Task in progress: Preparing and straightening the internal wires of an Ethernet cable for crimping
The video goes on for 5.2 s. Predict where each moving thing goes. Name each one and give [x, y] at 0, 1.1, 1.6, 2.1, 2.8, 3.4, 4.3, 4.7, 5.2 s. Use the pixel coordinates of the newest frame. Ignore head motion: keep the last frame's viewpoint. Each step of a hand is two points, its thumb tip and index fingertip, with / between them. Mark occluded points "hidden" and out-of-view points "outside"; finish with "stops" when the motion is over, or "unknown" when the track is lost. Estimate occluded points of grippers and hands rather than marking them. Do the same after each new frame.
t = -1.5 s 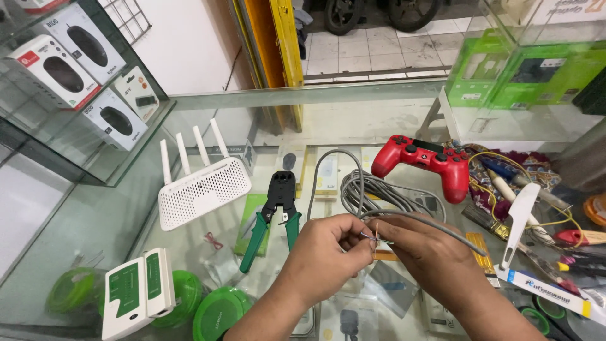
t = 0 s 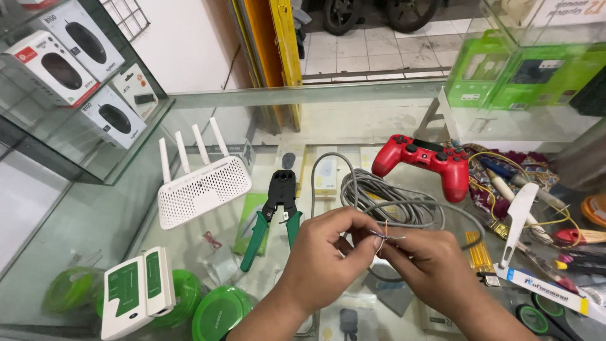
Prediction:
left hand: [374, 240]/[379, 235] [376, 237]/[373, 234] [364, 229]/[365, 246] [376, 235]/[373, 227] [365, 242]/[367, 252] [371, 247]/[372, 252] [368, 263]/[379, 265] [371, 272]/[378, 274] [366, 270]/[378, 269]
right hand: [378, 247]/[372, 241] [382, 245]/[391, 267] [382, 246]/[376, 239] [384, 246]/[379, 255] [385, 253]/[370, 250] [386, 251]/[371, 245] [389, 274]/[376, 294] [388, 281]/[376, 300] [388, 275]/[378, 294]

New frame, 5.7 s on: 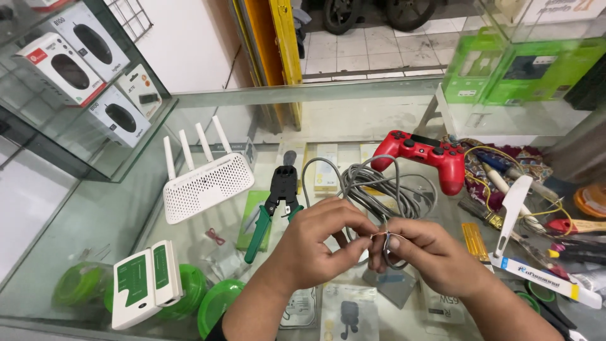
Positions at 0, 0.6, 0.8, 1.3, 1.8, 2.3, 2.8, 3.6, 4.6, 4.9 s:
left hand: [369, 238]/[373, 231] [363, 250]/[365, 260] [350, 228]/[363, 222] [365, 239]/[367, 239] [373, 248]/[368, 249] [374, 249]/[376, 248] [369, 248]/[367, 252] [368, 245]/[374, 241] [362, 219]/[366, 221] [363, 222]/[366, 226]
right hand: [387, 240]/[378, 259] [382, 253]/[364, 256] [389, 239]/[377, 253] [383, 246]/[369, 252] [392, 251]/[384, 265] [390, 261]/[382, 276] [382, 262]/[375, 266] [386, 260]/[370, 265] [383, 239]/[373, 230] [374, 250]/[365, 248]

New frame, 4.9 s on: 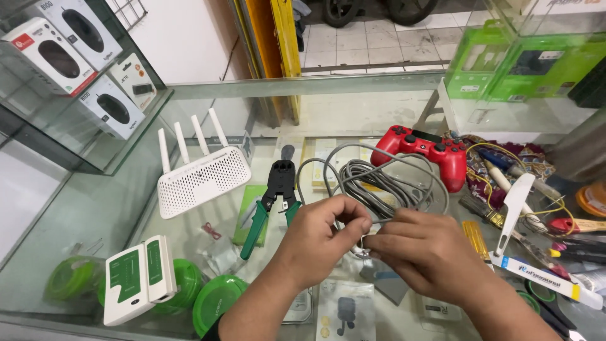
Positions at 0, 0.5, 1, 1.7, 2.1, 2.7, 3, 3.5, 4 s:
left hand: [365, 221]/[367, 224] [368, 238]/[368, 236] [366, 238]/[369, 237] [366, 240]/[371, 236] [369, 241]/[369, 233] [364, 244]/[367, 248] [366, 259]/[373, 261] [361, 263]/[377, 269] [381, 254]/[380, 242]
right hand: [376, 250]/[366, 247] [385, 242]/[375, 234] [382, 247]/[370, 239] [384, 250]/[372, 241] [397, 256]/[385, 268] [395, 255]/[387, 270] [397, 259]/[391, 276] [399, 278]/[393, 298] [418, 255]/[418, 271]

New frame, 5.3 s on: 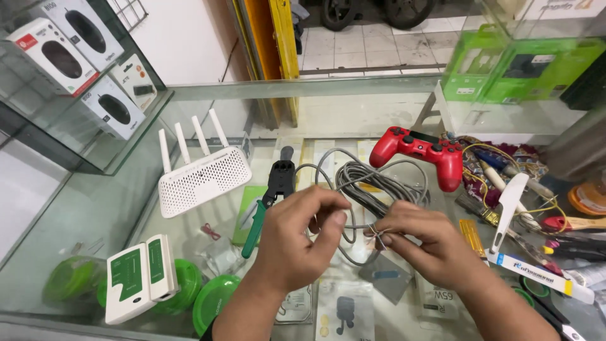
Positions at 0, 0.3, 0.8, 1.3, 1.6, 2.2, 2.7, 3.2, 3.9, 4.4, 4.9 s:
left hand: [339, 214]/[346, 211] [366, 223]/[370, 221] [364, 224]/[367, 225] [354, 218]/[351, 220] [356, 212]/[352, 204] [377, 225]/[366, 220] [360, 213]/[358, 213] [357, 207]/[355, 219] [356, 221]/[356, 221] [345, 203]/[356, 189] [360, 221]/[360, 223]
right hand: [384, 236]/[371, 234] [395, 221]/[386, 211] [386, 234]/[379, 222] [373, 232]/[366, 225] [379, 225]/[375, 215] [383, 222]/[379, 215] [373, 234]/[369, 226] [374, 234]/[372, 224] [366, 241]/[362, 233] [364, 239]/[359, 242] [363, 241]/[359, 249]

